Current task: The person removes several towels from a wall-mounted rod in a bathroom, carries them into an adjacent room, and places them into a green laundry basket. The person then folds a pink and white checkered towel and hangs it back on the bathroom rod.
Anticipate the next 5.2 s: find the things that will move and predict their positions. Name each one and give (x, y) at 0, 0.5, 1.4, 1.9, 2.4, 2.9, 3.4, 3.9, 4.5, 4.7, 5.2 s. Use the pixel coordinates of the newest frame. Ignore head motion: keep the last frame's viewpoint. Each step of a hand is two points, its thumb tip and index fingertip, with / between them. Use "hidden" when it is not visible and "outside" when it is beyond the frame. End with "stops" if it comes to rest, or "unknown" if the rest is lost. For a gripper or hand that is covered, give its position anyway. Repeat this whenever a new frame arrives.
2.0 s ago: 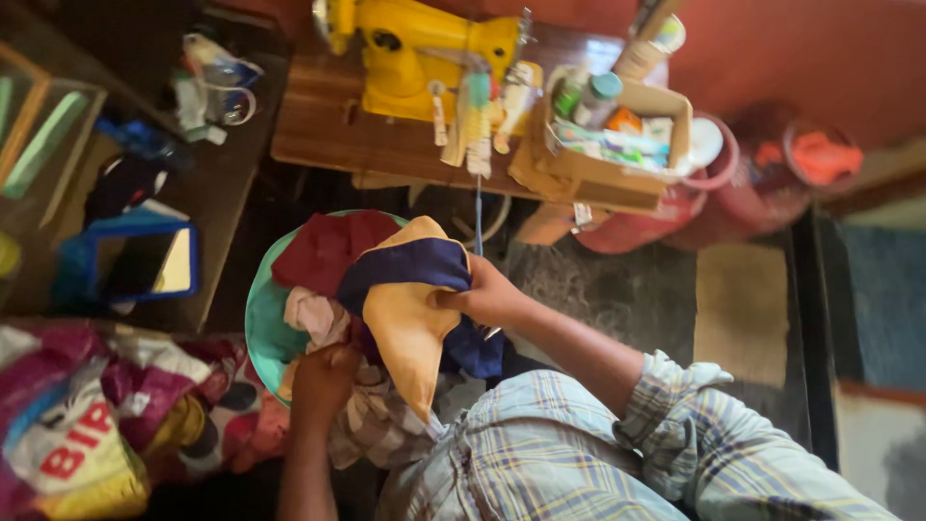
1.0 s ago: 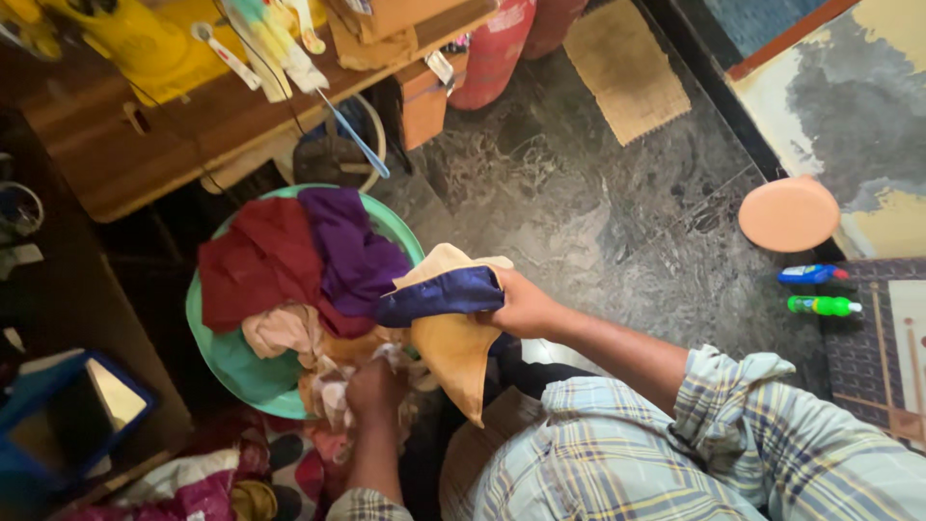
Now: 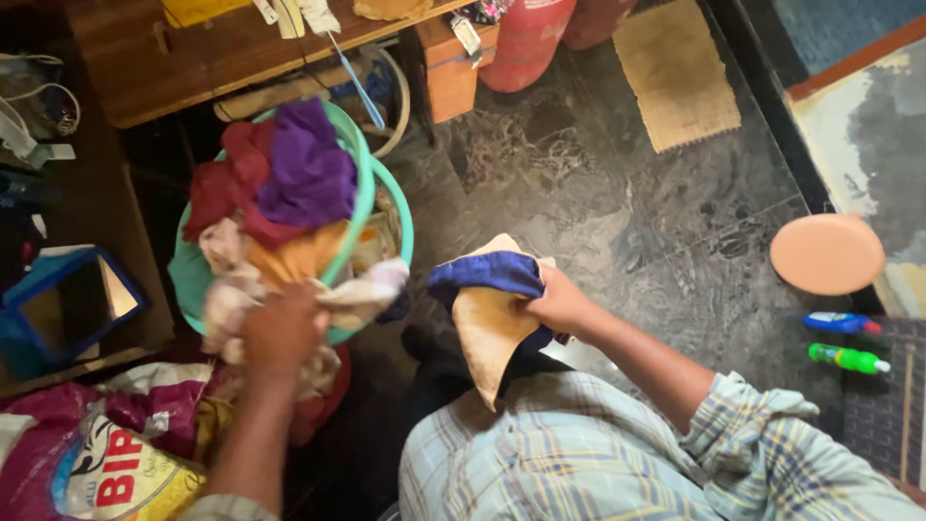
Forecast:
yellow and navy cloth: (492, 301) (320, 256) (367, 234) (314, 214) (318, 220) (322, 223) (332, 219) stops
beige plaid cloth: (297, 318) (168, 304) (224, 305) (202, 291) (202, 300) (204, 298) (228, 297) (230, 294) (238, 291) (269, 302) (327, 297)
green basket lid piled with clothes: (275, 220) (209, 184) (216, 206) (214, 194) (214, 199) (221, 205) (239, 202) (245, 204) (257, 205) (267, 206) (278, 211)
left hand: (327, 315)/(312, 295) (183, 270)/(159, 242) (276, 306)/(262, 292) (258, 299)/(240, 274) (243, 305)/(228, 282) (249, 311)/(233, 292) (264, 316)/(250, 292) (277, 318)/(261, 294) (307, 304)/(291, 270) (294, 318)/(301, 274) (343, 338)/(301, 295)
right hand: (516, 308)/(506, 292) (388, 234)/(384, 203) (391, 285)/(416, 261) (330, 272)/(331, 247) (347, 294)/(340, 268) (362, 286)/(372, 268) (361, 284)/(360, 291) (372, 325)/(366, 295) (287, 287)/(290, 272) (305, 296)/(311, 278) (352, 296)/(337, 281)

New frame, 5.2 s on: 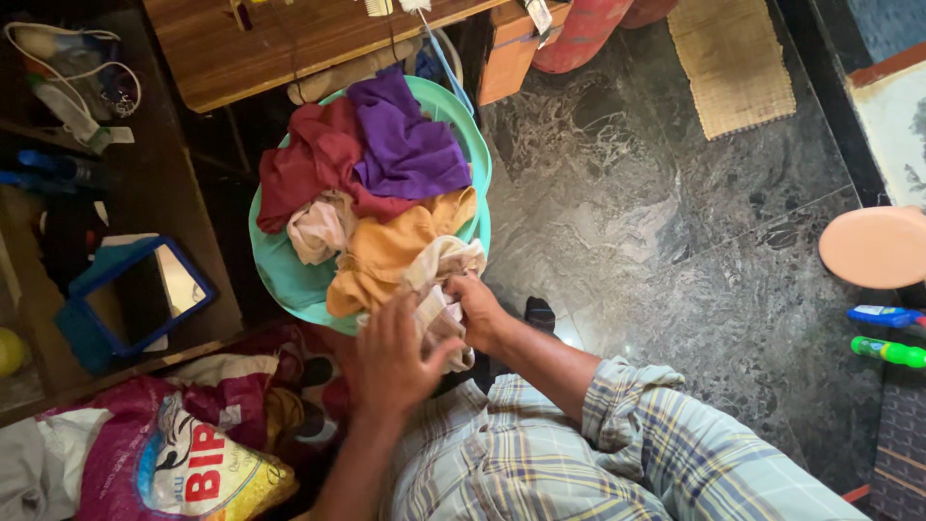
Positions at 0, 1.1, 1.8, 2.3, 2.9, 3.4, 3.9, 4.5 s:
beige plaid cloth: (438, 297) (430, 309) (490, 351) (420, 249) hidden hidden hidden hidden
green basket lid piled with clothes: (369, 203) (366, 200) (350, 196) (342, 193) (382, 210) stops
left hand: (450, 339)/(406, 293) (378, 309)/(373, 270) (336, 289)/(343, 268) (327, 280)/(336, 259) (414, 323)/(419, 299) (417, 319)/(406, 281) (529, 267)/(534, 213) (739, 241)/(770, 143)
right hand: (445, 292)/(428, 276) (438, 318)/(420, 286) (508, 368)/(491, 363) (464, 303)/(462, 287) (473, 286)/(464, 253) (487, 314)/(472, 277) (515, 261)/(524, 214) (751, 222)/(767, 159)

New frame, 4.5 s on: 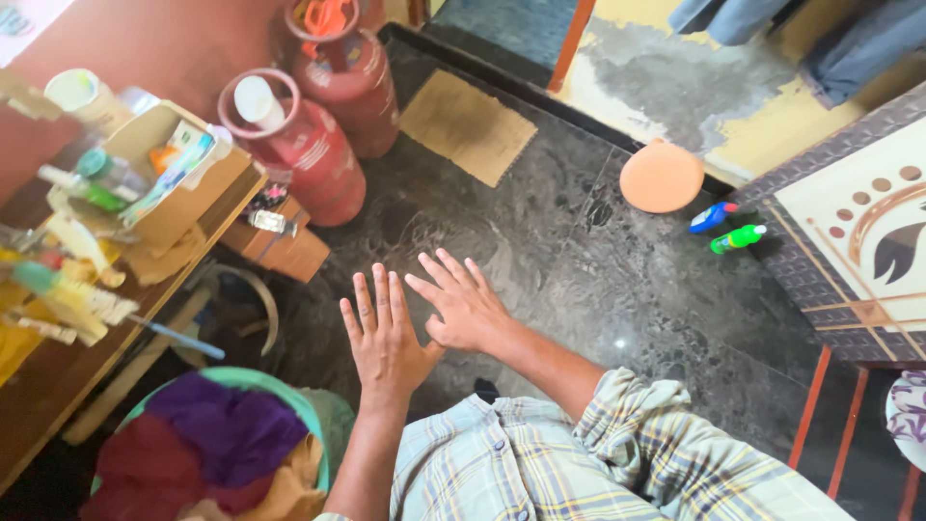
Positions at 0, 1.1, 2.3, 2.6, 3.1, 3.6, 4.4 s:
left hand: (440, 342)/(391, 276) (482, 124)/(474, 61) (730, 124)/(782, 69) (890, 158)/outside outside outside outside
right hand: (435, 325)/(411, 277) (490, 119)/(487, 82) (727, 134)/(765, 96) (881, 167)/outside outside outside outside

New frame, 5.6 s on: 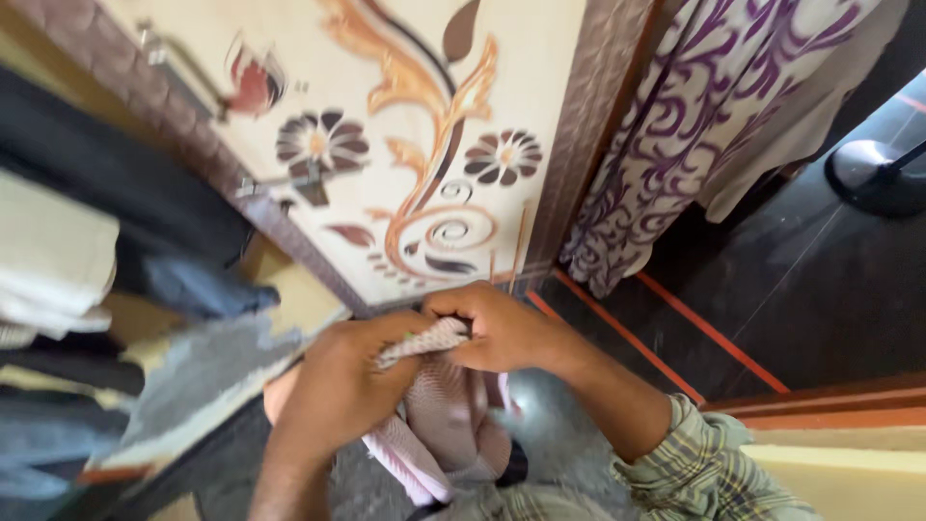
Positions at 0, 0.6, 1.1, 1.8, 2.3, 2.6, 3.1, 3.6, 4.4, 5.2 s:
pink and white checkered towel: (441, 405) outside outside outside outside outside outside outside outside outside
left hand: (416, 356)/(434, 325) outside outside outside outside outside outside outside outside outside
right hand: (441, 355)/(422, 333) outside outside outside outside outside outside outside outside outside

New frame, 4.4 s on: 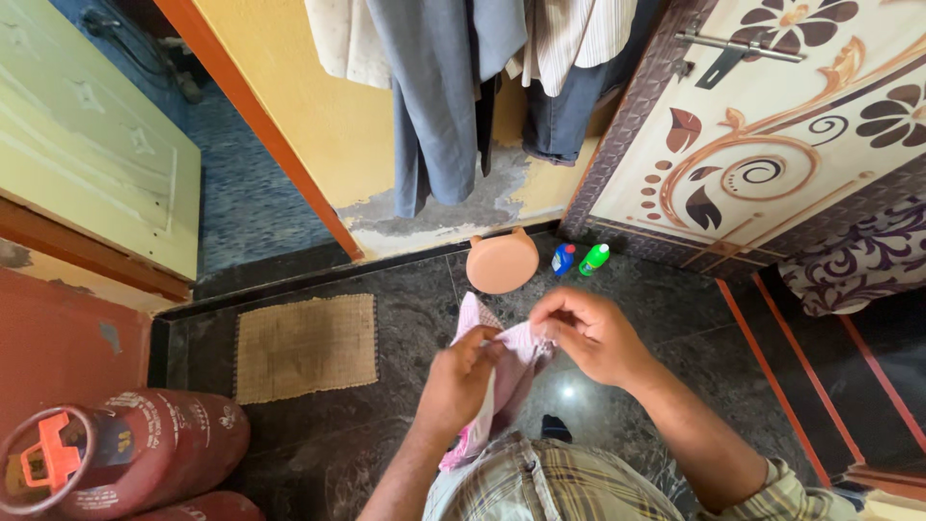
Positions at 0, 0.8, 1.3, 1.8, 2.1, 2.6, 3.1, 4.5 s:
pink and white checkered towel: (495, 369) (476, 345) (484, 377) (484, 366) (495, 361) (488, 333) (489, 358) (492, 373)
left hand: (494, 349)/(499, 341) (436, 329)/(440, 289) (455, 328)/(459, 319) (459, 341)/(453, 309) (466, 316)/(467, 304) (413, 305)/(417, 285) (467, 315)/(471, 308) (468, 333)/(459, 310)
right hand: (540, 327)/(536, 322) (506, 321)/(506, 317) (503, 344)/(501, 328) (508, 323)/(508, 322) (499, 324)/(503, 304) (569, 290)/(565, 277) (513, 312)/(514, 298) (509, 322)/(519, 324)

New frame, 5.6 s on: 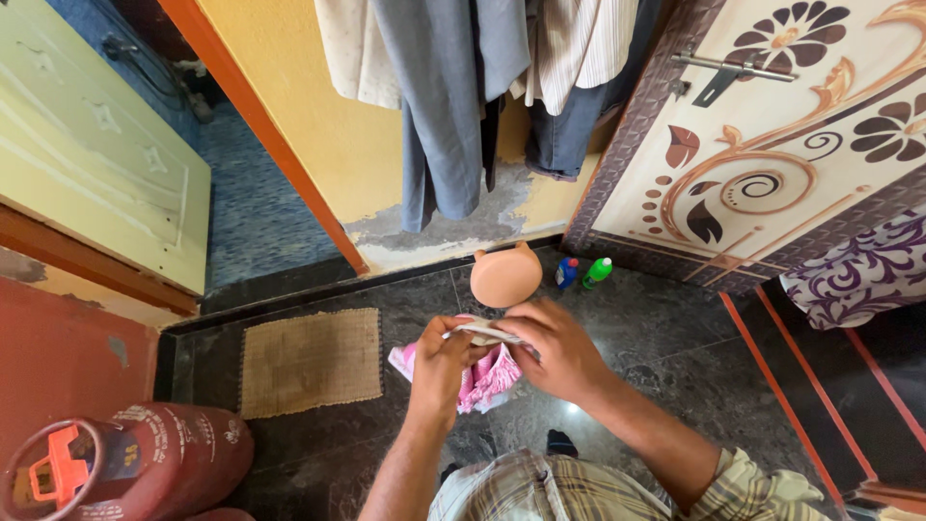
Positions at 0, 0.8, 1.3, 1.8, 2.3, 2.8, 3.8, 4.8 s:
pink and white checkered towel: (480, 369) (512, 355) (575, 332) (620, 316) (618, 296) (617, 286) (589, 288) (559, 316)
left hand: (464, 331)/(470, 326) (434, 346)/(430, 341) (430, 330)/(429, 327) (431, 354)/(438, 338) (346, 348)/(346, 345) (346, 362)/(346, 348) (300, 330)/(295, 329) (294, 343)/(300, 346)
right hand: (513, 347)/(496, 323) (586, 289)/(580, 279) (709, 257)/(706, 248) (819, 209)/(827, 208) (867, 181)/(873, 182) (851, 186)/(861, 179) (819, 192)/(829, 179) (798, 204)/(797, 196)

